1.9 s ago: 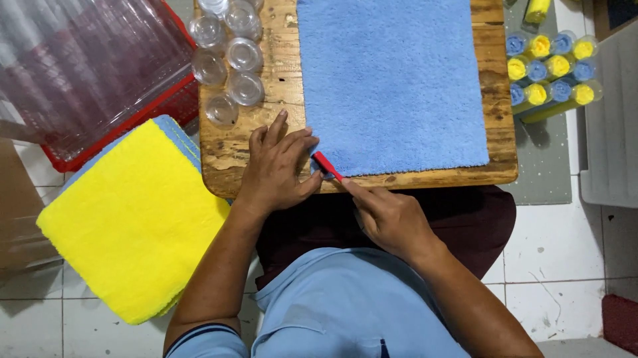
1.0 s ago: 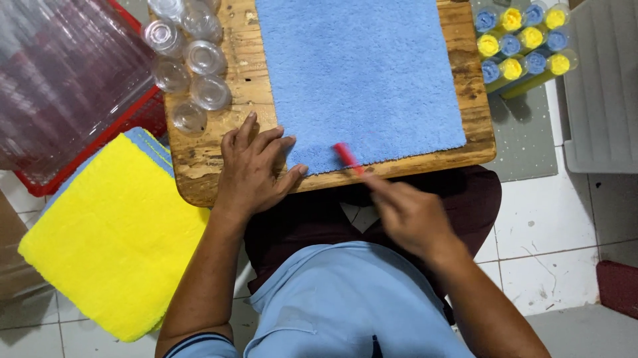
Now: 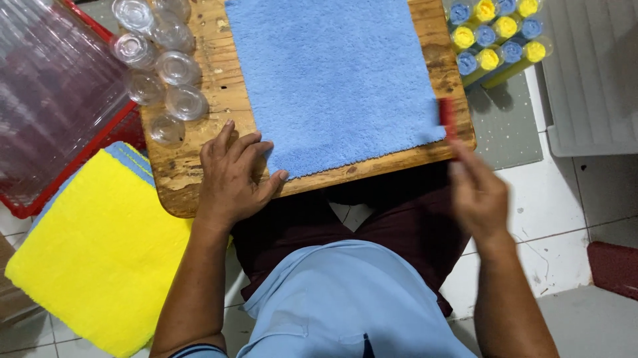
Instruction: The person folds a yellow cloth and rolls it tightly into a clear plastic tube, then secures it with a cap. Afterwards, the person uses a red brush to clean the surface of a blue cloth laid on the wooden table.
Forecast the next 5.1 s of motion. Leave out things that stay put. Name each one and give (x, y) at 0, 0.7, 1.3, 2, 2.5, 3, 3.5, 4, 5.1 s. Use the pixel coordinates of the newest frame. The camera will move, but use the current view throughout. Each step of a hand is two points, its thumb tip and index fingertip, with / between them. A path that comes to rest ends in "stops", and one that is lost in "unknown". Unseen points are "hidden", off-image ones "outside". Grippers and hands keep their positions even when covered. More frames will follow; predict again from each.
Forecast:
red brush: (451, 132) (301, 162) (290, 161) (334, 148) (340, 144) (336, 146) (352, 144) (450, 113) (353, 134)
blue cloth: (336, 72) (336, 72) (336, 72) (336, 72) (336, 72) (336, 72) (336, 72) (336, 72) (326, 81)
left hand: (286, 175)/(269, 149) (278, 173)/(262, 143) (278, 172)/(261, 143) (277, 172)/(262, 140) (279, 173)/(264, 139) (278, 174)/(264, 140) (277, 173)/(270, 149) (278, 171)/(270, 148) (317, 14)/(304, 11)
right hand: (452, 174)/(450, 150) (331, 184)/(312, 169) (320, 181)/(300, 167) (356, 174)/(339, 157) (363, 170)/(345, 153) (360, 172)/(342, 156) (377, 170)/(358, 152) (456, 149)/(449, 124) (380, 151)/(374, 142)

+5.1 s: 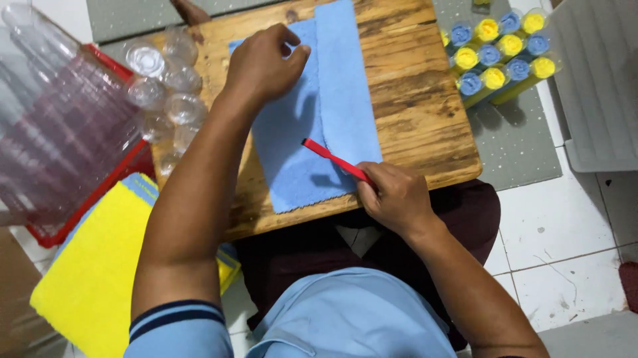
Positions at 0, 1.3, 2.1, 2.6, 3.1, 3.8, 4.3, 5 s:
red brush: (339, 162) (436, 161) (273, 177) (291, 165) (285, 156) (304, 155) (321, 155) (377, 131)
blue cloth: (311, 114) (332, 123) (316, 111) stops
left hand: (301, 53)/(291, 50) (380, 13)/(378, 9) (276, 202)/(266, 185) (276, 201)/(267, 183) (274, 200)/(265, 186) (274, 201)/(262, 189) (273, 200)/(265, 180) (272, 200)/(270, 176)
right hand: (366, 178)/(360, 169) (438, 175)/(441, 170) (304, 196)/(284, 183) (319, 185)/(299, 171) (312, 179)/(292, 168) (326, 179)/(307, 167) (349, 179)/(333, 165) (395, 158)/(381, 142)

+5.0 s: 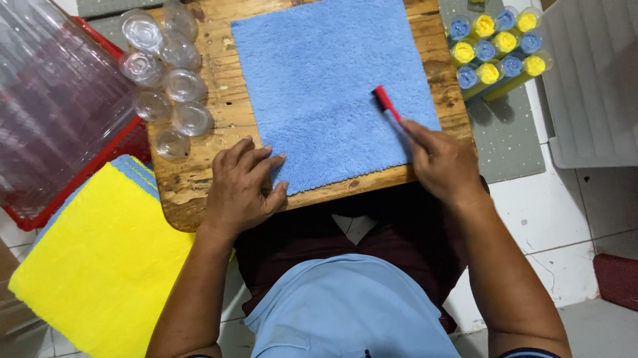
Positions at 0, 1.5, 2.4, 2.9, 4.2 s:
red brush: (396, 114) (289, 147) (306, 136) (354, 101) (410, 92)
left hand: (286, 181)/(284, 157) (283, 172)/(275, 150) (280, 170)/(272, 150) (287, 173)/(277, 143) (287, 173)/(276, 142)
right hand: (413, 142)/(399, 126) (321, 165)/(298, 150) (335, 148)/(316, 138) (372, 130)/(355, 116) (430, 119)/(419, 101)

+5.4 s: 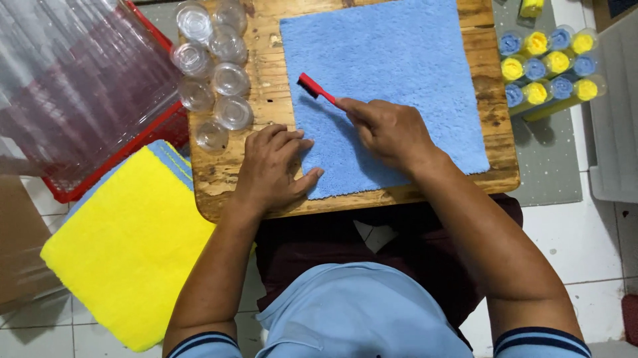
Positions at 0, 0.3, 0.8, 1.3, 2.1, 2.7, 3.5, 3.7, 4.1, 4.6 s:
red brush: (328, 96) (330, 105) (331, 78) (326, 106) (365, 114) (443, 100) (415, 100) (342, 110) (351, 89) (355, 96)
left hand: (321, 169)/(312, 143) (321, 169)/(313, 143) (321, 171)/(312, 144) (321, 173)/(312, 143) (321, 172)/(314, 132) (322, 172)/(314, 133) (315, 138)/(312, 119) (312, 133)/(308, 111) (317, 136)/(309, 111) (320, 134)/(309, 110)
right hand: (354, 120)/(340, 108) (359, 121)/(342, 113) (355, 97)/(342, 88) (356, 115)/(341, 109) (395, 133)/(382, 124) (463, 127)/(451, 109) (445, 128)/(430, 109) (370, 126)/(353, 112) (378, 109)/(365, 99) (377, 105)/(369, 102)

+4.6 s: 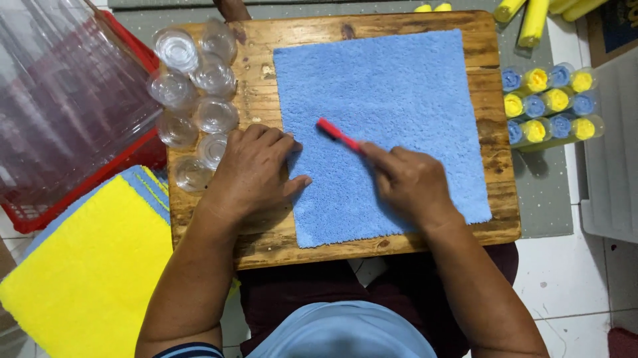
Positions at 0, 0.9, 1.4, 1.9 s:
red brush: (348, 141) (416, 124) (437, 125) (464, 120)
right hand: (373, 154)/(363, 148) (425, 155)/(419, 136) (456, 152)/(451, 133) (486, 146)/(479, 127)

